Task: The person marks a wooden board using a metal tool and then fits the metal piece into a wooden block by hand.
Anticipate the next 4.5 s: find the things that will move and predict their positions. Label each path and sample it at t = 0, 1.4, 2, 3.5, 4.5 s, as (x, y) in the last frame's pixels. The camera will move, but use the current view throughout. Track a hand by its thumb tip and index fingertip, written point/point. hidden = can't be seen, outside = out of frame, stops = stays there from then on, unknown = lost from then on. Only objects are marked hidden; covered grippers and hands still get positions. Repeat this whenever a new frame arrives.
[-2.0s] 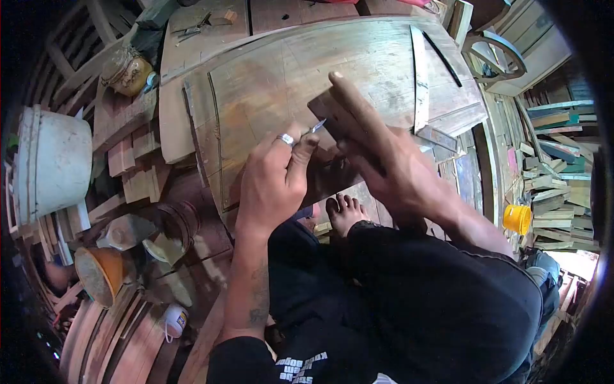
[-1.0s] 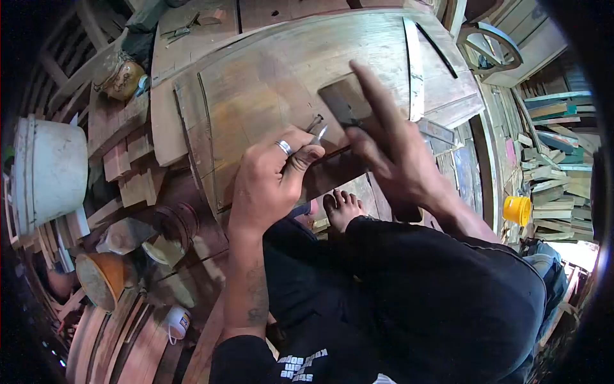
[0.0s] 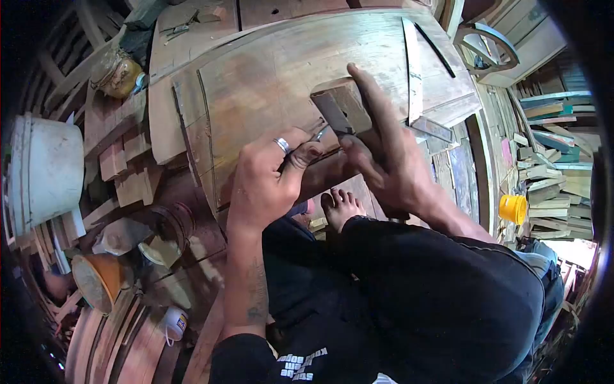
long wooden block with sandpaper: (363, 136) (387, 138) (400, 145) (373, 147) hidden
curved metal hook piece: (316, 133) (297, 121) (329, 116) (323, 115) (315, 115)
left hand: (312, 149)/(310, 142) (292, 101)/(287, 90) (334, 160)/(327, 106) (337, 154)/(319, 113) (339, 139)/(312, 93)
right hand: (349, 154)/(349, 74) (377, 123)/(390, 60) (383, 137)/(401, 70) (365, 137)/(356, 77) unknown

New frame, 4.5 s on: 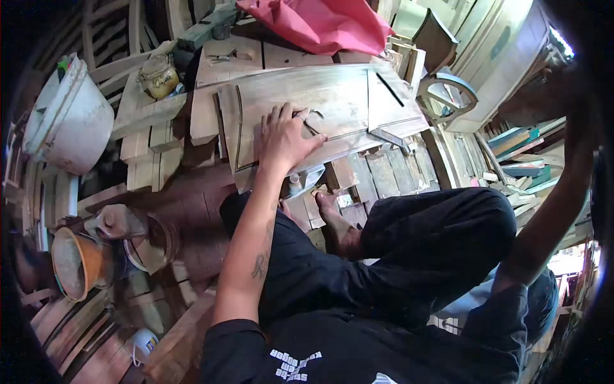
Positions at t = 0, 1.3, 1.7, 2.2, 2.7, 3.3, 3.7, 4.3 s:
long wooden block with sandpaper: (532, 101) (340, 235) (351, 231) (368, 214) (384, 182) (374, 186) (377, 194) (347, 213)
curved metal hook piece: (310, 122) (307, 112) (306, 112) (303, 111) (303, 106) (295, 105) (296, 106) (298, 111)
left hand: (324, 137)/(309, 109) (312, 121)/(304, 111) (315, 124)/(302, 114) (312, 122)/(302, 111) (308, 121)/(297, 103) (308, 99)/(281, 93) (305, 107)/(282, 94) (307, 126)/(299, 102)

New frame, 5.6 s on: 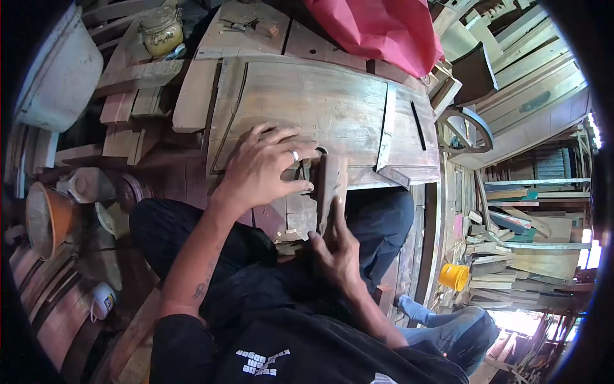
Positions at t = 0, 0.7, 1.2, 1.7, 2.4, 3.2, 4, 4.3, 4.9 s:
long wooden block with sandpaper: (332, 202) (329, 205) (330, 189) (331, 203) (334, 203) (334, 178) (389, 192) (319, 204) (340, 198)
curved metal hook piece: (309, 163) (308, 162) (306, 160) (306, 162) (306, 163) (305, 159) (300, 162) (297, 170) (321, 166)
left hand: (306, 183)/(313, 151) (306, 184)/(305, 163) (305, 182)/(306, 157) (308, 180)/(309, 152) (308, 179)/(307, 152) (304, 177)/(311, 140) (308, 170)/(308, 163) (277, 147)/(288, 153) (314, 158)/(310, 171)
right hand: (312, 236)/(338, 199) (314, 232)/(339, 194) (320, 216)/(341, 179) (318, 230)/(341, 191) (323, 229)/(343, 190) (323, 204)/(348, 163) (371, 213)/(377, 200) (312, 222)/(316, 212) (330, 216)/(329, 207)

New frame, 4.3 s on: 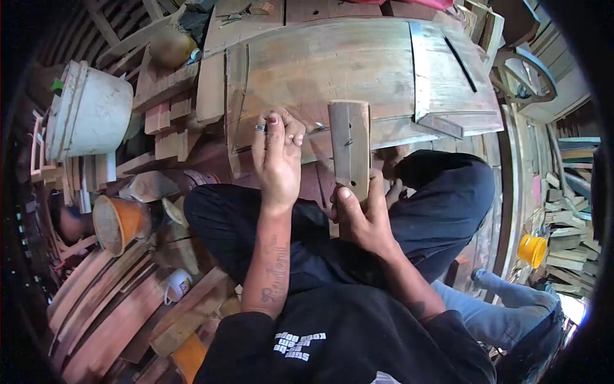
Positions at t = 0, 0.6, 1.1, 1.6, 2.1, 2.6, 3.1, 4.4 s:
long wooden block with sandpaper: (351, 168) (373, 158) (353, 164) (353, 161) (353, 167) (352, 170) (358, 160) (370, 163)
curved metal hook piece: (303, 132) (329, 124) (326, 123) (327, 124) (328, 126) (329, 124) (331, 125) (341, 94)
left hand: (273, 114)/(289, 117) (314, 116)/(322, 131) (308, 106)/(312, 125) (313, 112)/(314, 127) (311, 109)/(315, 125) (316, 109)/(318, 125) (319, 112)/(321, 129) (333, 72)/(335, 105)
right hand: (344, 189)/(351, 177) (361, 180)/(364, 170) (347, 181)/(349, 174) (345, 178)/(349, 169) (344, 183)/(347, 173) (340, 187)/(345, 177) (363, 177)/(361, 160) (376, 172)/(376, 140)

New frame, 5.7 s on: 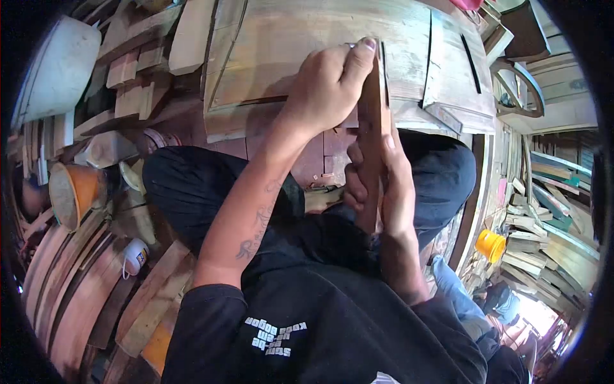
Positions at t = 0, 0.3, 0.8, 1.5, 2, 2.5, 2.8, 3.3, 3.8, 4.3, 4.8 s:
long wooden block with sandpaper: (373, 132) (374, 134) (377, 150) (374, 140) (375, 143) (374, 149) (375, 144) (375, 159) (373, 144) (374, 139) (374, 158)
left hand: (369, 41)/(350, 78) (367, 41)/(347, 80) (370, 40)/(346, 79) (373, 42)/(349, 79) (375, 47)/(357, 80) (372, 37)/(346, 75) (378, 44)/(362, 76) (376, 43)/(360, 73) (376, 43)/(352, 81) (376, 43)/(351, 82) (373, 42)/(355, 78)
right hand: (387, 142)/(372, 117) (387, 141)/(372, 115) (394, 155)/(368, 133) (388, 148)/(371, 115) (389, 149)/(370, 115) (388, 150)/(370, 121) (385, 147)/(374, 117) (390, 164)/(369, 131) (385, 148)/(370, 115) (390, 154)/(366, 126) (389, 164)/(368, 132)

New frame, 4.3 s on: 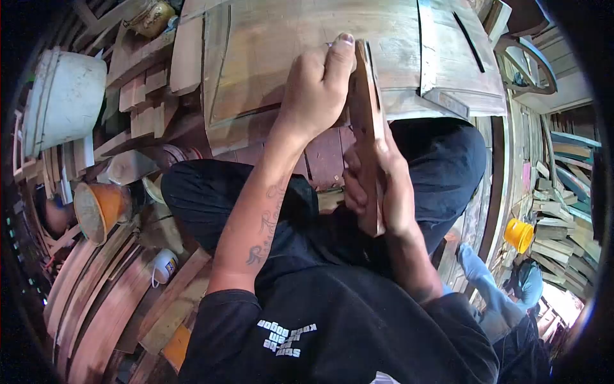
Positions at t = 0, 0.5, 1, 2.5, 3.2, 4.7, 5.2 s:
long wooden block with sandpaper: (367, 134) (370, 154) (368, 151) (358, 147) (361, 159) (375, 51) (375, 51)
curved metal hook piece: hidden hidden hidden (350, 74) (348, 79) (384, 92) (381, 93)
left hand: (349, 36)/(333, 80) (346, 36)/(340, 75) (340, 34)/(334, 76) (329, 30)/(330, 71) (332, 27)/(327, 68) (372, 118)/(366, 91) (368, 120)/(360, 89)
right hand: (382, 148)/(361, 122) (382, 158)/(364, 128) (378, 155)/(366, 124) (373, 152)/(371, 117) (378, 174)/(372, 135) (367, 128)/(377, 107) (363, 126)/(372, 109)

